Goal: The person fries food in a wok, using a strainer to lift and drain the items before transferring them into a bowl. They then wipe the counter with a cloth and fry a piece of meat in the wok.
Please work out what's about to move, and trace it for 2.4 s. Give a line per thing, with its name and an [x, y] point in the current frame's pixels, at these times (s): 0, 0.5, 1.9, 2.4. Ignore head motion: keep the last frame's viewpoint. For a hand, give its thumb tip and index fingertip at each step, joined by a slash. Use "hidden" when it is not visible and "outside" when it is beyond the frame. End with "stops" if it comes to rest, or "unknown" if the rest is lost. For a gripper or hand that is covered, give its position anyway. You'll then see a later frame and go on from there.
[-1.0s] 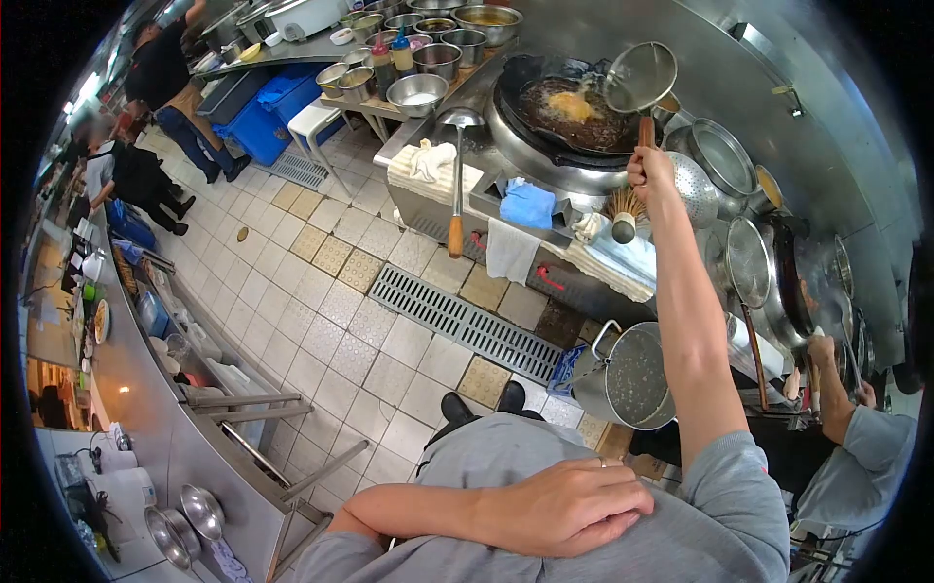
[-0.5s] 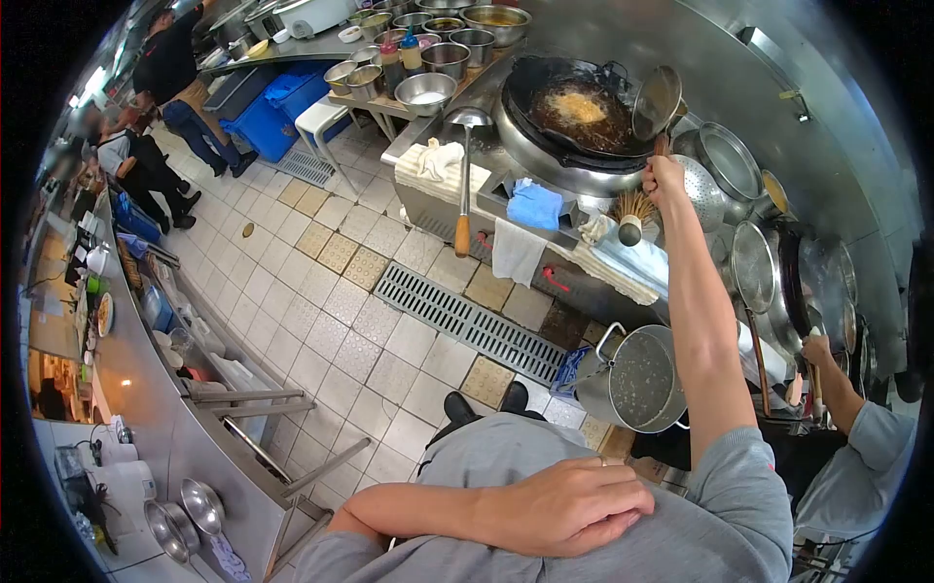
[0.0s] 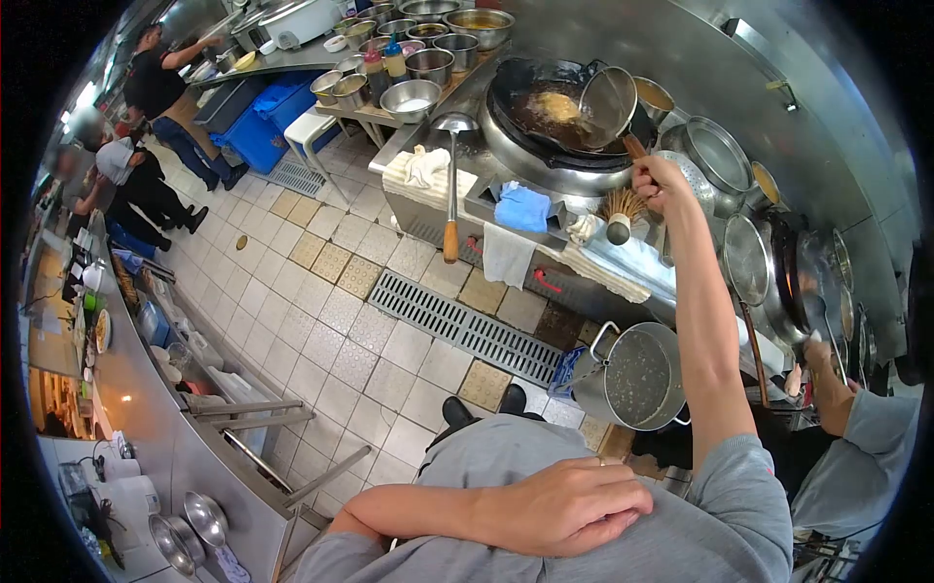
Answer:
mesh strainer with wooden handle: [609, 103] [623, 110] [632, 97] [630, 83]
left hand: [628, 517]/[645, 505] [638, 514]/[653, 503] [600, 493]/[614, 481] [573, 508]/[582, 496]
right hand: [636, 159]/[641, 165] [636, 153]/[642, 157] [625, 154]/[627, 151] [623, 137]/[628, 142]

